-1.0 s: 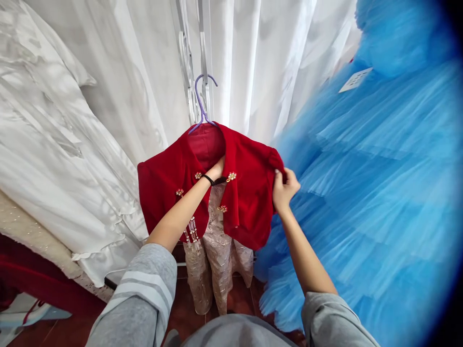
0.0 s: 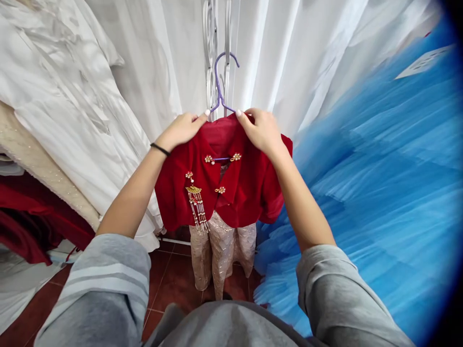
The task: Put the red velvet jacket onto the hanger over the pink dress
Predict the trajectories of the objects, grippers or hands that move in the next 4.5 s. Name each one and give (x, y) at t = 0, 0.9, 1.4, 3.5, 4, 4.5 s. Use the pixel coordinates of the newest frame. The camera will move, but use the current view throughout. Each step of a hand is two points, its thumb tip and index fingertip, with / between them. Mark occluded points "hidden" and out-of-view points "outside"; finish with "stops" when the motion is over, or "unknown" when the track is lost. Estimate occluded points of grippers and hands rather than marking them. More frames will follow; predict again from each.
pink brocade dress: (221, 251) (221, 251) (221, 251) (225, 222) (223, 216) (220, 213)
purple wire hanger: (220, 104) (221, 123) stops
left hand: (209, 114)/(203, 126) (222, 156)/(222, 148) (200, 165)/(196, 170) (184, 201)/(192, 204) (189, 225)/(193, 223) (164, 178)/(159, 169)
right hand: (238, 112)/(243, 115) (189, 194)/(192, 178) (250, 220)/(245, 224) unknown

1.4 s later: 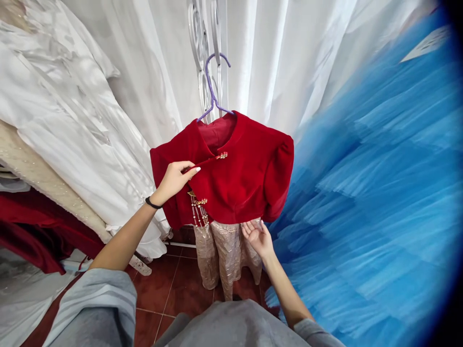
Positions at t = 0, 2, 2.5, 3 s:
pink brocade dress: (227, 253) (230, 225) (228, 218) (223, 217)
left hand: (199, 170)/(196, 175) (187, 206)/(195, 208) (194, 229)/(198, 227) (164, 185)/(160, 175)

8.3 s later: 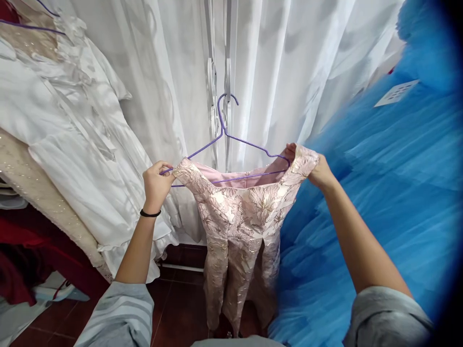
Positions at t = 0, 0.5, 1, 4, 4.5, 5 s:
red velvet jacket: hidden hidden hidden (87, 241) (128, 198) (183, 191)
pink brocade dress: (240, 229) (238, 232) (235, 239) (233, 249) stops
left hand: (177, 172)/(173, 170) (182, 182)/(188, 172) (182, 164)/(182, 167) outside (71, 191)/(81, 187) (209, 199)/(202, 213)
right hand: (294, 153)/(289, 147) (280, 168)/(281, 164) (268, 156)/(265, 161) (128, 152)/(117, 150) (152, 136)/(147, 136) (177, 130)/(177, 127)

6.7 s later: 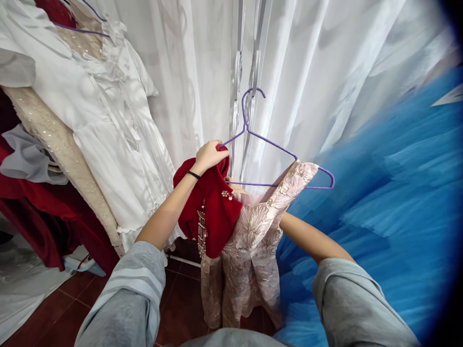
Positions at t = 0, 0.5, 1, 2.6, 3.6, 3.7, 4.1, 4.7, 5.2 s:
red velvet jacket: (208, 202) (213, 197) (225, 187) (232, 192) (237, 194) (236, 195) (240, 197) (249, 195) (243, 195)
purple wire hanger: (250, 154) (250, 152) (249, 149) (245, 128) (245, 133) (246, 132) stops
left hand: (224, 154)/(220, 153) (228, 152)/(219, 154) (216, 146)/(227, 142) (254, 149)/(260, 144) (209, 159)/(207, 159) (212, 145)/(210, 153) (217, 180)/(223, 172) (234, 157)/(240, 154) (223, 184)/(222, 185)

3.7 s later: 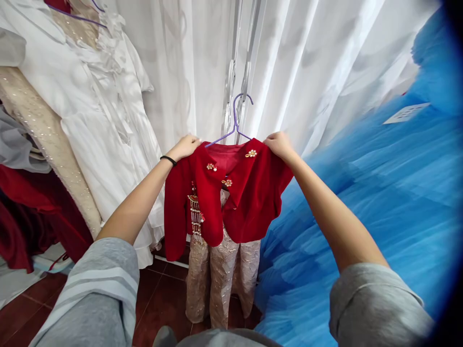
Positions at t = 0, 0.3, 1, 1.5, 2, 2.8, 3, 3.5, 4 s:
red velvet jacket: (224, 191) (228, 191) (236, 190) (231, 191) (231, 191) (234, 193) (233, 191) (230, 191) (232, 188)
left hand: (205, 143)/(202, 150) (208, 176)/(213, 168) (225, 155)/(230, 152) (213, 180)/(212, 181) (209, 173)/(206, 177) (209, 174)/(206, 178) (209, 174)/(208, 178) (221, 175)/(222, 173) (228, 148)/(229, 148)
right hand: (267, 143)/(263, 146) (233, 187)/(239, 167) (210, 184)/(209, 172) (264, 220)/(264, 215) (265, 234)/(264, 235) (305, 239)/(306, 234) (268, 251)/(273, 247) (236, 221)/(237, 215) (251, 180)/(252, 172)

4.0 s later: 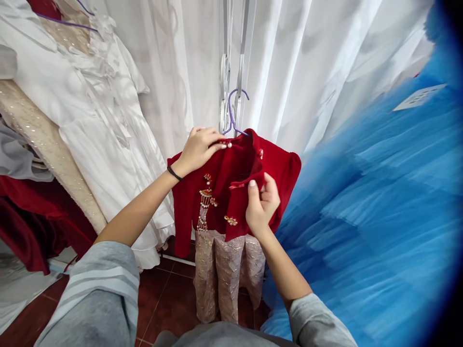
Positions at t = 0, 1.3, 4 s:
pink brocade dress: (226, 272) (226, 272) (229, 230)
left hand: (225, 147)/(227, 147) (204, 176)/(203, 174) (202, 225)/(199, 217)
right hand: (250, 180)/(251, 171) (230, 239)/(229, 232) unknown

